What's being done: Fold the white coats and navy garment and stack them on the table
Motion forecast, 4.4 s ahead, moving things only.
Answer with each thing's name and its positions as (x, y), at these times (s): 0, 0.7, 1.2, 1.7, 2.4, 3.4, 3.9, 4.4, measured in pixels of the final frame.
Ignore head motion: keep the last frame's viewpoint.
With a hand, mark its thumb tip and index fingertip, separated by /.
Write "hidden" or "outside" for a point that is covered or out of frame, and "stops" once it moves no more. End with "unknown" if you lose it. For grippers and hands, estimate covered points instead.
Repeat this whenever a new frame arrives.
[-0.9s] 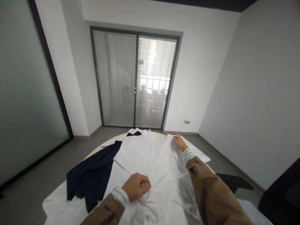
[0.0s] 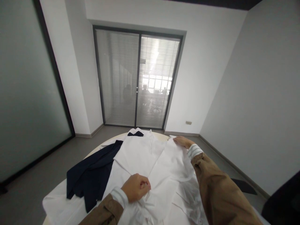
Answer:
white coat: (158, 175) (158, 178) (159, 182) (159, 184) (159, 187) (156, 193) stops
left hand: (149, 187)/(149, 192) (145, 178)/(149, 174) (142, 169)/(144, 169) (146, 175)/(147, 170) (140, 201)/(143, 174) (120, 210)/(129, 186) (121, 205)/(118, 201) (121, 192)/(117, 185)

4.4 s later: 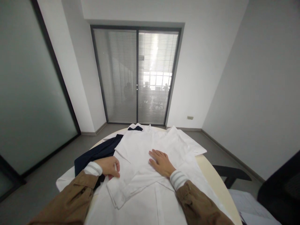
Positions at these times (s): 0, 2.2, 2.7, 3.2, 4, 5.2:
white coat: (150, 177) (154, 168) (151, 166) (154, 169) (159, 174) (161, 177)
left hand: (120, 173)/(117, 169) (136, 168)/(136, 166) (142, 171)/(142, 165) (146, 178)/(143, 173) (148, 186)/(149, 180) outside/(164, 217)
right hand: (150, 161)/(150, 153) (142, 140)/(142, 140) (143, 136)/(141, 137) unknown

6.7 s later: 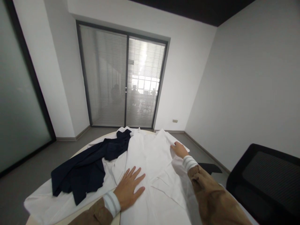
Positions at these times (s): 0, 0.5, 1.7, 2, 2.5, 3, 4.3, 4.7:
white coat: (152, 178) (152, 178) (148, 183) (147, 185) (147, 183) (147, 182) (142, 168) (143, 163)
left hand: (143, 188)/(146, 176) (143, 188)/(146, 176) (137, 194)/(145, 180) (136, 194)/(143, 183) (156, 221)/(166, 218) outside (150, 198)/(157, 183) (151, 192)/(156, 183)
right hand: (172, 146)/(174, 145) (156, 146)/(156, 142) (149, 171)/(154, 172) (144, 168)/(146, 168) (148, 170)/(146, 166) (150, 162)/(146, 154) (156, 139)/(155, 136) (154, 136)/(153, 136)

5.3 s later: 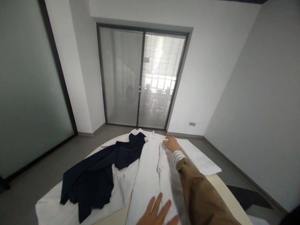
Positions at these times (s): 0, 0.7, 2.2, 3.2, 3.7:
white coat: (157, 179) (155, 179) (161, 199) (164, 213) (162, 213)
left hand: outside/(178, 215) (169, 223)/(172, 209) outside outside outside
right hand: (165, 140)/(166, 138) (159, 146)/(164, 141) (161, 170)/(159, 164) (168, 185)/(163, 175) (164, 202)/(160, 177)

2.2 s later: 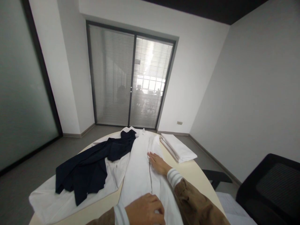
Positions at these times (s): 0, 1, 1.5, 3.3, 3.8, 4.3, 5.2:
white coat: (148, 178) (150, 186) (149, 187) (139, 167) (140, 169) (145, 170) (143, 167)
left hand: outside outside outside (147, 201)/(145, 197) (150, 203)/(152, 192) (151, 211)/(156, 191) (148, 200)/(155, 191)
right hand: (149, 158)/(148, 154) (154, 168)/(151, 162) (150, 180)/(148, 163) (138, 136)/(138, 136) (132, 146)/(132, 141) (152, 144)/(154, 140) (150, 139)/(156, 134)

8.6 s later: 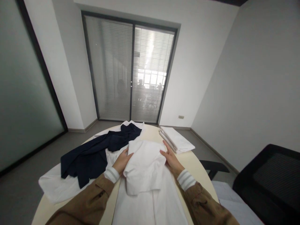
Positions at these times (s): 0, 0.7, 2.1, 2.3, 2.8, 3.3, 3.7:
white coat: (147, 180) (150, 186) (145, 180) (145, 181) (145, 183) stops
right hand: (161, 151)/(163, 142) (164, 155)/(160, 148) (159, 152)/(160, 142) (159, 155)/(156, 146) (159, 153)/(156, 149) (159, 154)/(157, 151) (159, 158)/(159, 144)

